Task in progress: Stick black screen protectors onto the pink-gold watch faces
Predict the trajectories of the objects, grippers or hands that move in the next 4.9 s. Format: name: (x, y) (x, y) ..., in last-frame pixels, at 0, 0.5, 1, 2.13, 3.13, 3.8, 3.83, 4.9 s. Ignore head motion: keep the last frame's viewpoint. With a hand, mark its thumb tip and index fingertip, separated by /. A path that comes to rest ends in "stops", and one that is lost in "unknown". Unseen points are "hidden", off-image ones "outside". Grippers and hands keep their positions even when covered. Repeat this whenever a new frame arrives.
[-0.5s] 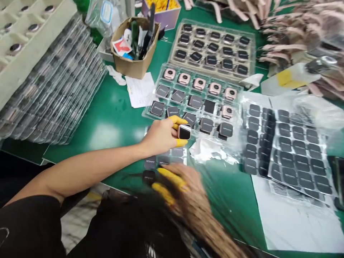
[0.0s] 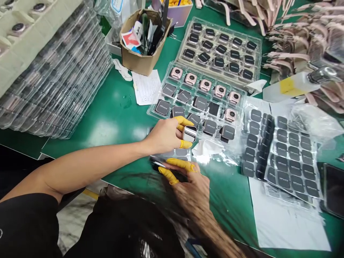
pink-gold watch face: (189, 134) (189, 136) (188, 143) (219, 103) stops
pink-gold watch face: (231, 115) (231, 115) (231, 115) hidden (207, 138) (192, 137) (192, 137) (189, 136)
clear sheet of black screen protectors: (168, 153) (170, 159) (170, 159) (173, 151) (171, 160) stops
black screen protector: (157, 165) (215, 149) (196, 142) (221, 103) (218, 105) stops
left hand: (190, 148)/(192, 129) (191, 149)/(193, 130) (191, 153)/(195, 136) (201, 157)/(203, 153) (241, 145)/(214, 132) (203, 153)/(200, 130) (201, 154)/(200, 131) (195, 152)/(192, 131)
right hand: (164, 166)/(164, 163) (213, 157)/(211, 152) (200, 142)/(201, 139) (224, 97)/(225, 95) (226, 148)/(232, 136) (231, 151)/(229, 147) (230, 153)/(229, 145) (191, 166)/(200, 149)

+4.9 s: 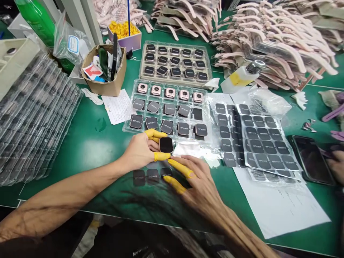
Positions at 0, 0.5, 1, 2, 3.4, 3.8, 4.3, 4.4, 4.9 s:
pink-gold watch face: (166, 145) (164, 141) (165, 141) (165, 143) (168, 152) (169, 150) (198, 111) stops
pink-gold watch face: (198, 97) (198, 97) (198, 97) (198, 97) (198, 97) (198, 97) (198, 97) (199, 94) (174, 146)
black screen protector: (166, 174) (161, 170) (159, 182) (185, 229) (168, 152) (169, 150) (198, 111) stops
black screen protector: (139, 178) (135, 174) stops
left hand: (172, 160)/(167, 139) (173, 158)/(165, 135) (171, 157)/(165, 136) (171, 158)/(166, 137) (168, 163)/(170, 145) (173, 166)/(171, 143) (196, 89)/(196, 91) (199, 95)/(205, 93) (198, 148)/(184, 141)
right hand: (175, 174)/(173, 157) (176, 173)/(162, 172) (168, 185)/(169, 166) (186, 209)/(183, 213) (170, 148)/(174, 146) (167, 148)/(169, 147) (202, 106)/(200, 107) (203, 110)/(203, 105) (194, 149)/(192, 140)

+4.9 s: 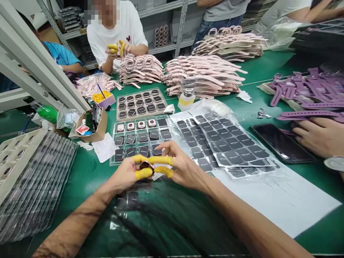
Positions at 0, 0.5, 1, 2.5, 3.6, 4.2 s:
pink-gold watch face: (147, 169) (134, 167) (145, 171) (140, 166) (149, 176) (147, 173)
black screen protector: hidden hidden hidden (129, 215) (147, 175) (145, 173)
small white wiping cloth: (157, 170) (157, 170) (138, 178) (151, 166) stops
left hand: (157, 167)/(154, 163) (139, 167)/(138, 162) (146, 186)/(146, 167) (145, 178)/(137, 162) (150, 186)/(148, 168) (150, 186)/(146, 167)
right hand: (160, 167)/(152, 161) (174, 166)/(177, 169) (146, 175)/(145, 176) (142, 208)/(140, 216) (142, 174)/(149, 169) (147, 188)/(140, 175)

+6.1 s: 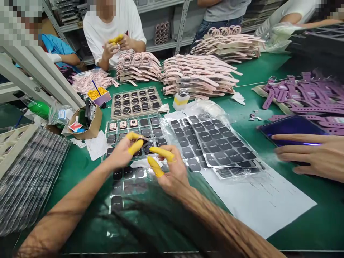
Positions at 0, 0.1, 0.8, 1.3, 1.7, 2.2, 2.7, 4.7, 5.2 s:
pink-gold watch face: (144, 142) (134, 167) (133, 173) (134, 168) (133, 169) (129, 166) (133, 170) (130, 139) (145, 121)
clear sheet of black screen protectors: (129, 188) (129, 188) (129, 188) (129, 188) (129, 188) (123, 190) (113, 191) (125, 184) (125, 184)
black screen protector: (117, 204) (117, 204) (117, 204) (117, 204) (117, 204) (119, 209) (124, 216) (130, 139) (145, 121)
left hand: (143, 139)/(145, 138) (142, 170)/(140, 161) (139, 187)/(139, 167) (139, 179)/(139, 161) (138, 181)/(136, 164) (135, 176)/(132, 161) (137, 181)/(137, 163) (139, 145)/(136, 132) (147, 120)/(144, 119)
right hand: (148, 167)/(139, 155) (147, 170)/(138, 163) (151, 177)/(143, 171) (166, 172)/(173, 172) (145, 170)/(143, 159) (124, 193)/(122, 189) (124, 202)/(120, 207) (134, 197)/(126, 185) (133, 202)/(128, 190)

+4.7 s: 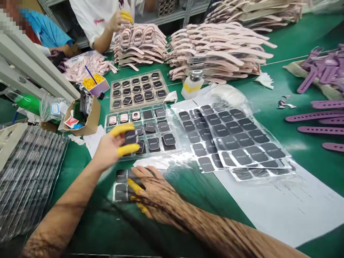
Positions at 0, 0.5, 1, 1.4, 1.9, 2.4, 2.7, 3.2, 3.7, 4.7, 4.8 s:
pink-gold watch face: (131, 138) (148, 113) (147, 117) stops
pink-gold watch face: (136, 116) (136, 115) (135, 115) (138, 155) (127, 166) (130, 166) (128, 165) (133, 169) (133, 167) (128, 166) (128, 166)
black screen protector: (131, 138) (148, 113) (147, 117) stops
black screen protector: (145, 189) (145, 189) (145, 189) (145, 189) (145, 189) (145, 189) (145, 189) (145, 189) (145, 189) (145, 181) (143, 183)
small white wiping cloth: (150, 163) (150, 163) (150, 163) (150, 163) (150, 163) (150, 163) (150, 163) (141, 163) (130, 163) (140, 169) (140, 169)
left hand: (142, 144)/(137, 128) (150, 112)/(146, 111) (133, 118)/(133, 116) (143, 148)/(143, 147) (131, 165)/(133, 163) (137, 180)/(133, 158) (137, 180)/(130, 159) (139, 181)/(134, 161) (139, 184)/(135, 164) (135, 182)/(132, 162) (136, 180)/(131, 160)
right hand: (137, 200)/(128, 186) (137, 203)/(131, 191) (132, 198)/(130, 186) (152, 170)/(149, 159) (151, 175)/(159, 166) (154, 120)/(156, 117) (148, 121)/(158, 121) (149, 168)/(151, 171) (133, 167)/(131, 167) (147, 179)/(144, 180) (149, 181)/(145, 187)

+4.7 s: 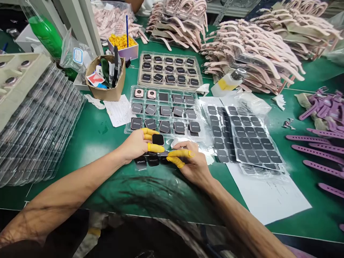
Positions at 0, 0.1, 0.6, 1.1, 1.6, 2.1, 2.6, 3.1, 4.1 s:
pink-gold watch face: (158, 140) (157, 140) (158, 139) (157, 139) (162, 150) (163, 149) (162, 149) (157, 132) (172, 94)
pink-gold watch face: (152, 94) (152, 94) (152, 94) (152, 94) (152, 94) (152, 94) (152, 94) (152, 94) (158, 95)
black screen protector: (166, 158) (166, 159) (166, 162) (192, 170) (163, 150) (163, 149) (163, 148) (156, 132) (172, 94)
left hand: (167, 155)/(160, 137) (167, 154)/(159, 135) (169, 156)/(159, 136) (165, 153)/(158, 135) (164, 159)/(165, 143) (165, 159)/(166, 143) (164, 159)/(166, 143) (166, 141)/(157, 123) (163, 93)/(163, 94)
right hand: (170, 156)/(167, 156) (176, 158)/(171, 162) (164, 163)/(165, 154) (189, 160)/(184, 165) (164, 149)/(169, 145) (163, 148)/(169, 145) (162, 147)/(169, 144) (156, 165)/(154, 148) (186, 151)/(188, 143)

